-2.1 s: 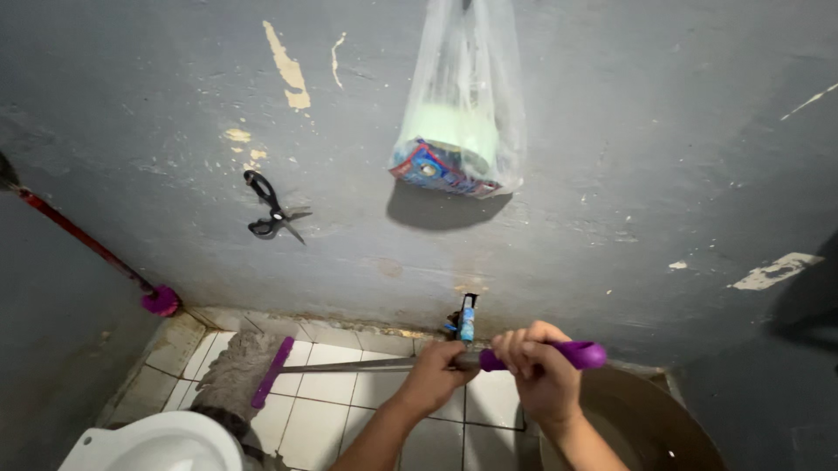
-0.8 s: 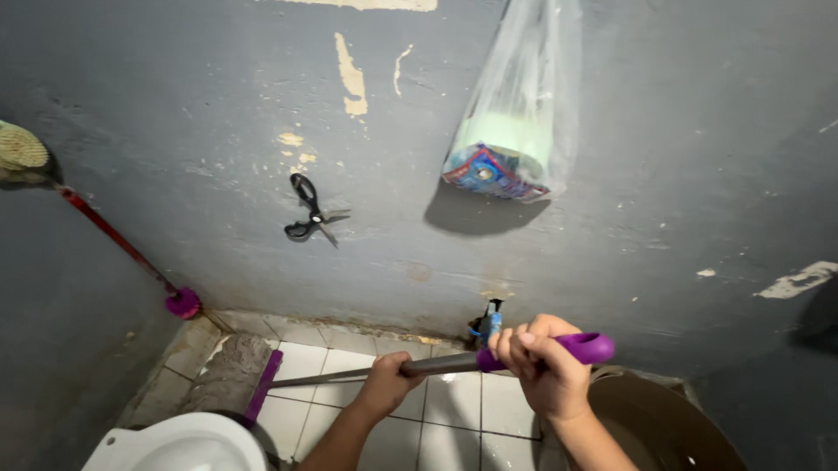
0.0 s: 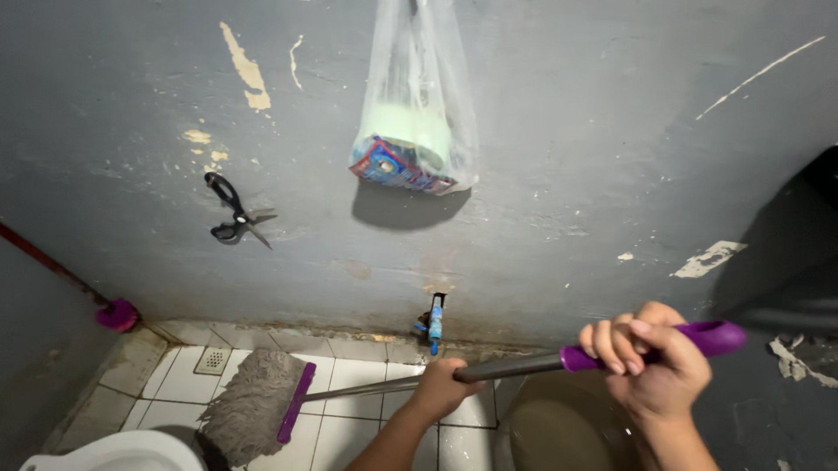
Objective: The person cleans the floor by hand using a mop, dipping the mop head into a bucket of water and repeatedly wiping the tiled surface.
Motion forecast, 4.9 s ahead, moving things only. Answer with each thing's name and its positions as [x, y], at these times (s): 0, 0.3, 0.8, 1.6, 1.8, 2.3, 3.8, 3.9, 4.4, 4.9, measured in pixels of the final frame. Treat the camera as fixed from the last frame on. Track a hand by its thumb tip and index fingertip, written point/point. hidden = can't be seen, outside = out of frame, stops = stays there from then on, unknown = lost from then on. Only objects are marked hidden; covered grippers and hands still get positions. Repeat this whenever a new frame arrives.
mop with purple grip and gray string head: [403, 382] [397, 383] [344, 384] [257, 384] [261, 385] [352, 395] [346, 402] [328, 406] [292, 406] [375, 417]
left hand: [482, 385]/[467, 384] [472, 382]/[457, 385] [417, 388]/[404, 388] [338, 376]/[324, 381] [348, 381]/[331, 384] [431, 396]/[414, 391] [407, 420]/[394, 418] [381, 423]/[371, 424] [355, 424]/[338, 421] [434, 431]/[420, 433]
right hand: [646, 324]/[651, 352] [615, 321]/[622, 345] [526, 344]/[539, 364] [391, 336]/[400, 349] [400, 344]/[412, 357] [542, 364]/[553, 387] [521, 425]/[528, 439] [479, 434]/[492, 444] [419, 451]/[435, 455] [589, 433]/[595, 453]

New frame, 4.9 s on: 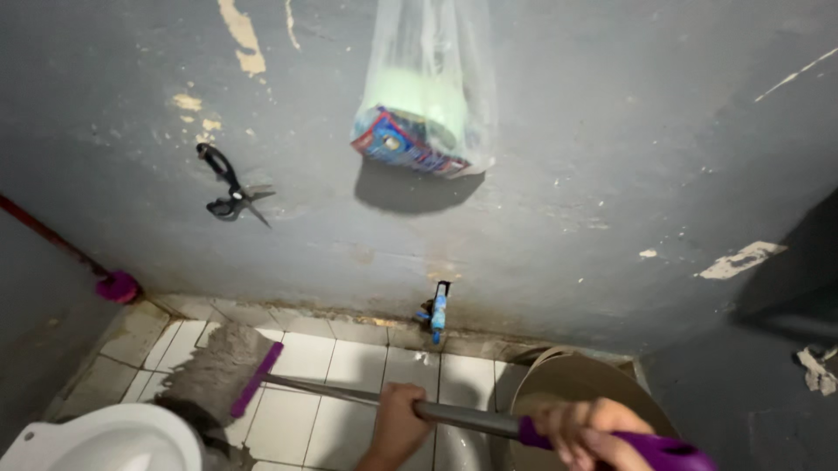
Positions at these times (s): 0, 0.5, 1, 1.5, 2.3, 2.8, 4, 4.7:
mop with purple grip and gray string head: [371, 398] [456, 391] [438, 366] [357, 354] [302, 361] [417, 377] [401, 367] [313, 372]
left hand: [432, 413]/[417, 414] [524, 410]/[503, 402] [491, 373]/[484, 364] [412, 362]/[404, 358] [376, 366]/[372, 366] [501, 391]/[494, 382] [478, 376]/[475, 364] [376, 388]/[368, 381]
right hand: [596, 430]/[601, 450] [766, 409]/[765, 439] [701, 344]/[700, 371] [529, 330]/[542, 348] [451, 349]/[461, 368] [692, 383]/[690, 420] [620, 349]/[630, 375] [452, 378]/[459, 387]

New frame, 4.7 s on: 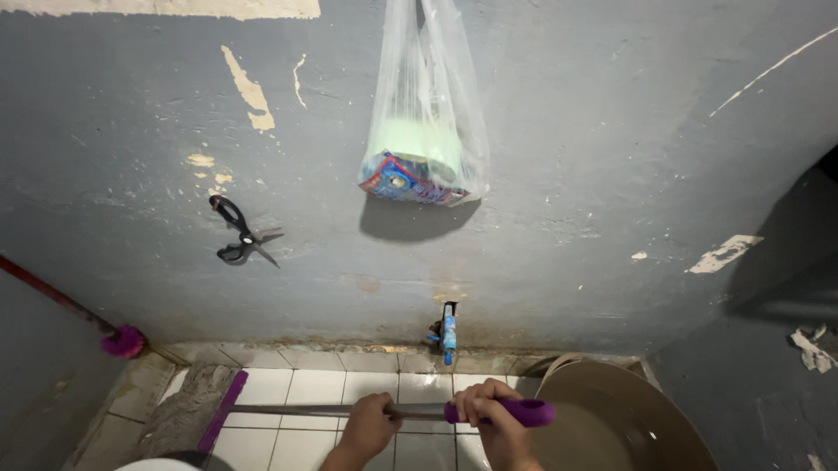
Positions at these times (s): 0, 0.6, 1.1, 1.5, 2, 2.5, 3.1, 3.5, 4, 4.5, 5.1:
mop with purple grip and gray string head: [340, 411] [389, 400] [489, 273] [440, 282] [394, 309] [363, 342] [303, 355] [264, 375] [91, 386] [108, 406] [276, 401]
left hand: [401, 421]/[391, 415] [469, 377]/[461, 380] [505, 279]/[497, 283] [462, 226]/[463, 235] [396, 231]/[379, 250] [356, 301]/[335, 320] [206, 263]/[186, 284] [59, 276]/[33, 312] outside outside [134, 333]/[113, 349]
right hand: [479, 401]/[487, 409] [566, 318]/[576, 334] [494, 258]/[500, 236] [448, 267]/[461, 213] [394, 349]/[397, 309] [371, 364]/[378, 352] [338, 383]/[350, 373] [310, 386]/[326, 375] [155, 397]/[173, 393] [165, 420]/[184, 413] [333, 422]/[343, 413]

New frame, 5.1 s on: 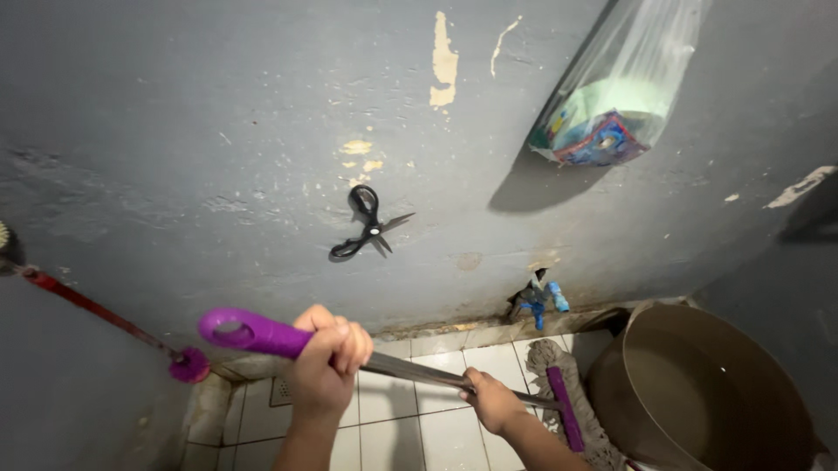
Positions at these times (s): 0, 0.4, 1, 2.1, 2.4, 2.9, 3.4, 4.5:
mop with purple grip and gray string head: [443, 378] [429, 372] [280, 384] [358, 391] [397, 386] [352, 389] [243, 401] [376, 374]
left hand: [340, 329]/[326, 349] [309, 315]/[295, 337] [8, 310]/outside [247, 367]/[237, 384] [298, 371]/[283, 376] [183, 349]/[164, 379] outside [248, 320]/[231, 337]
right hand: [462, 393]/[468, 383] [448, 383]/[456, 375] [305, 389]/[319, 380] [374, 395]/[387, 385] [416, 390]/[428, 383] [367, 389]/[388, 379] [255, 410]/[287, 397] [399, 377]/[410, 369]

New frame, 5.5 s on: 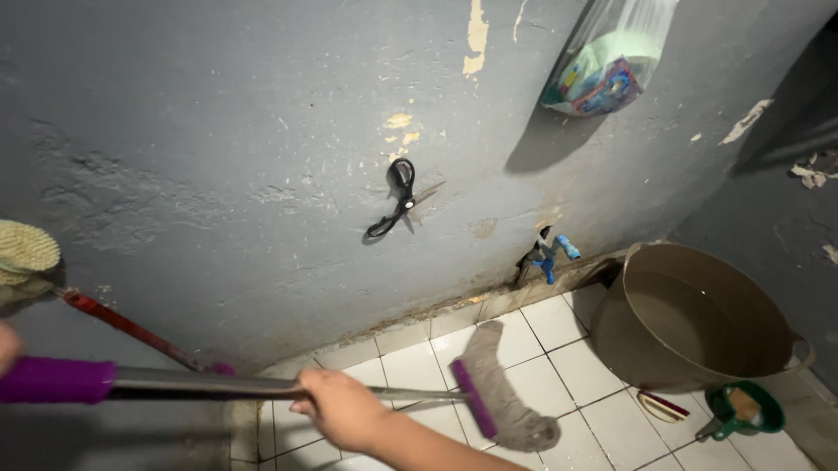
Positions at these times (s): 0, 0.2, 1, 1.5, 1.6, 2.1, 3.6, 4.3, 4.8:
mop with purple grip and gray string head: [288, 389] [265, 403] [397, 361] [471, 351] [465, 356] [405, 373] [568, 376] [565, 385] [479, 405]
right hand: [302, 404]/[310, 394] [282, 418]/[290, 404] [425, 375]/[416, 361] [482, 360]/[480, 348] [476, 363]/[475, 352] [411, 384]/[416, 374] [552, 395]/[560, 391] [548, 401]/[558, 398] [465, 417]/[482, 421]

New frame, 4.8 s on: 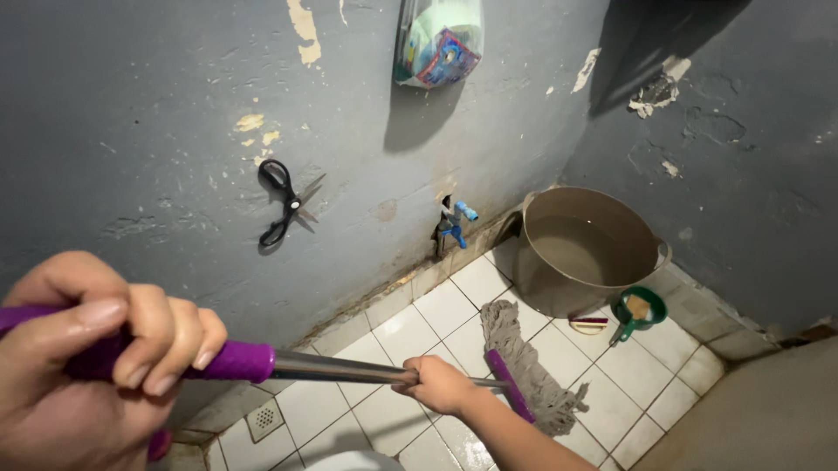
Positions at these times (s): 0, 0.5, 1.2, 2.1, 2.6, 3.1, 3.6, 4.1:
mop with purple grip and gray string head: [386, 374] [424, 380] [546, 364] [479, 359] [380, 381] [406, 366] [462, 349] [418, 372]
left hand: [113, 317]/[118, 336] [192, 357]/[200, 365] [472, 343]/[467, 348] [369, 330]/[365, 348] [142, 372]/[127, 396] [208, 361]/[210, 364] [356, 343]/[345, 349] [210, 405]/[197, 425]
right hand: [395, 390]/[413, 389] [431, 390]/[438, 390] [542, 375]/[549, 372] [481, 365]/[478, 357] [385, 384]/[391, 380] [415, 370]/[421, 366] [468, 358]/[473, 346] [426, 374]/[434, 363]

